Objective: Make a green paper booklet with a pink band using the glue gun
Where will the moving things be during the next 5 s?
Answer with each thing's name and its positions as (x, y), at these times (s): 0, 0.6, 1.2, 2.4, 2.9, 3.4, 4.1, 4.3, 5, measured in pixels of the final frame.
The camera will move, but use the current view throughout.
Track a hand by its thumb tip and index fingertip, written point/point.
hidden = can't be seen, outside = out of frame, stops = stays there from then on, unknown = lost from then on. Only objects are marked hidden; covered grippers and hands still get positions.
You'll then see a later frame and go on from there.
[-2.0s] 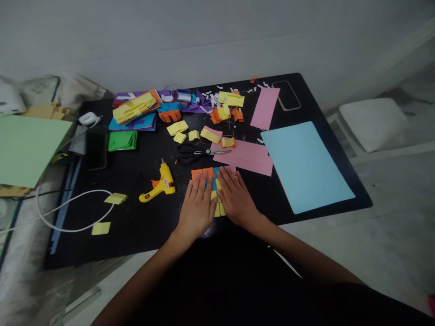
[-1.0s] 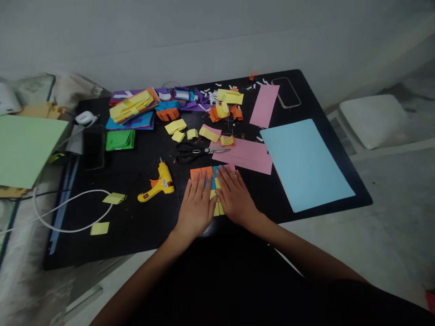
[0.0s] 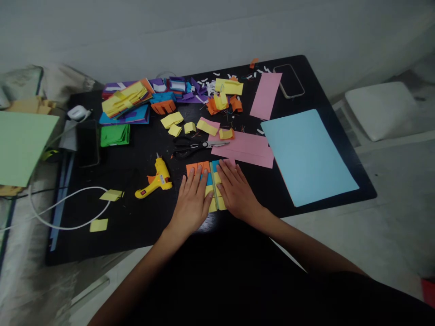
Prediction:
left hand: (212, 193)/(209, 170) (213, 193)/(207, 171) (202, 191)/(202, 185) (190, 183)/(191, 175) (187, 184)/(190, 176) (189, 183)/(189, 173) (195, 182)/(195, 175) (195, 183)/(198, 177) (197, 180)/(189, 175)
right hand: (219, 185)/(215, 163) (218, 185)/(215, 165) (218, 184)/(214, 163) (220, 182)/(212, 174) (218, 181)/(208, 179) (221, 182)/(207, 178) (222, 184)/(205, 175) (223, 182)/(205, 175) (221, 180)/(214, 176)

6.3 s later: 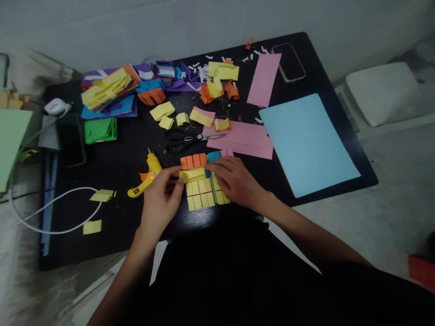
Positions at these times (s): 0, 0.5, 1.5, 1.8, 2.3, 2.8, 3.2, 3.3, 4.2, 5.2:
green paper booklet with colorful folded pockets: (210, 179) (209, 178) (209, 180) (209, 179) (216, 176) stops
left hand: (183, 178)/(184, 169) (177, 178)/(179, 171) (194, 183)/(196, 178) (196, 181)/(197, 172) (209, 192)/(203, 175) (214, 192)/(212, 175) (208, 193)/(218, 181) (206, 193)/(219, 185) (184, 186)/(185, 182) (202, 195)/(204, 186)
right hand: (219, 174)/(203, 169) (220, 172)/(210, 172) (207, 180)/(203, 177) (201, 202)/(200, 190) (235, 188)/(216, 191) (222, 201)/(215, 184) (222, 200)/(216, 182) (223, 200)/(218, 186) (244, 199)/(247, 191) (218, 192)/(214, 190)

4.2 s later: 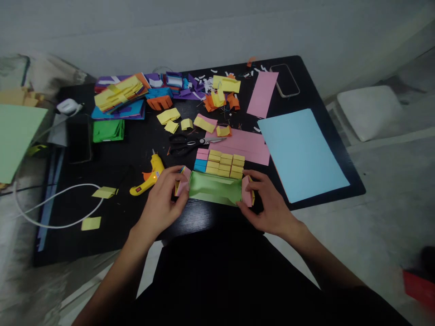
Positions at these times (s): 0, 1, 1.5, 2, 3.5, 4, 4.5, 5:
left hand: (185, 186)/(186, 182) (201, 196)/(204, 188) (200, 201)/(200, 192) (199, 194)/(192, 194) (214, 194)/(218, 188) (221, 195)/(234, 191) (220, 194)/(230, 189) (220, 195)/(236, 188)
right hand: (241, 201)/(245, 193) (217, 194)/(213, 192) (211, 187)/(195, 183) (218, 190)/(204, 190) (234, 193)/(231, 190) (240, 195)/(234, 190) (245, 191)/(243, 188) (245, 191)/(240, 188)

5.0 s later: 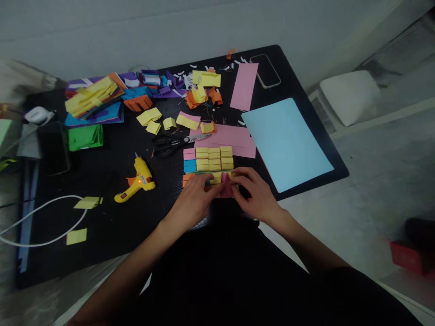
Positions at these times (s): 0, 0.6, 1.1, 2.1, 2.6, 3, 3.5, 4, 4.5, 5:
green paper booklet with colorful folded pockets: (208, 172) (209, 172) (209, 172) (210, 172) (210, 172) (209, 173) (208, 174) (208, 175) (208, 170) (209, 161)
left hand: (209, 193)/(224, 184) (205, 191)/(216, 184) (216, 201)/(221, 190) (215, 197)/(215, 189) (210, 197)/(213, 181) (213, 199)/(219, 187) (208, 199)/(207, 175) (202, 203)/(201, 184) (197, 181)/(199, 174) (193, 152)/(193, 145)
right hand: (233, 186)/(228, 184) (238, 185)/(235, 184) (236, 189)/(226, 193) (236, 187)/(228, 184) (231, 190)/(228, 178) (225, 194)/(219, 189) (207, 204)/(208, 174) (213, 203)/(208, 182) (221, 190)/(210, 179) (222, 152)/(218, 145)

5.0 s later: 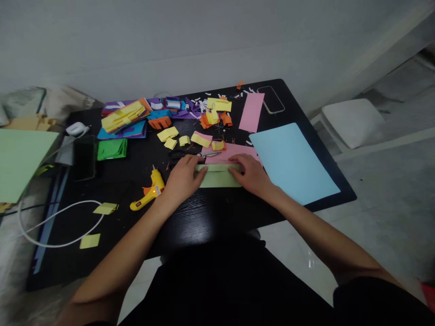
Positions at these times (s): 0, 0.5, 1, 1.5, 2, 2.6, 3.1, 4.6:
green paper booklet with colorful folded pockets: (219, 176) (220, 182) (217, 190) (205, 196) (202, 203) (194, 200) (188, 203) (172, 206)
left hand: (205, 167)/(204, 161) (209, 179)/(209, 171) (213, 190)/(202, 185) (208, 204)/(207, 196) (201, 199)/(204, 197) (192, 199)/(197, 200) (187, 209)/(187, 201) (174, 189)/(180, 185)
right hand: (231, 168)/(228, 161) (231, 173)/(229, 164) (235, 179)/(244, 165) (208, 204)/(207, 193) (196, 209)/(200, 199) (209, 219)/(207, 195) (237, 166)/(236, 182) (313, 114)/(314, 122)

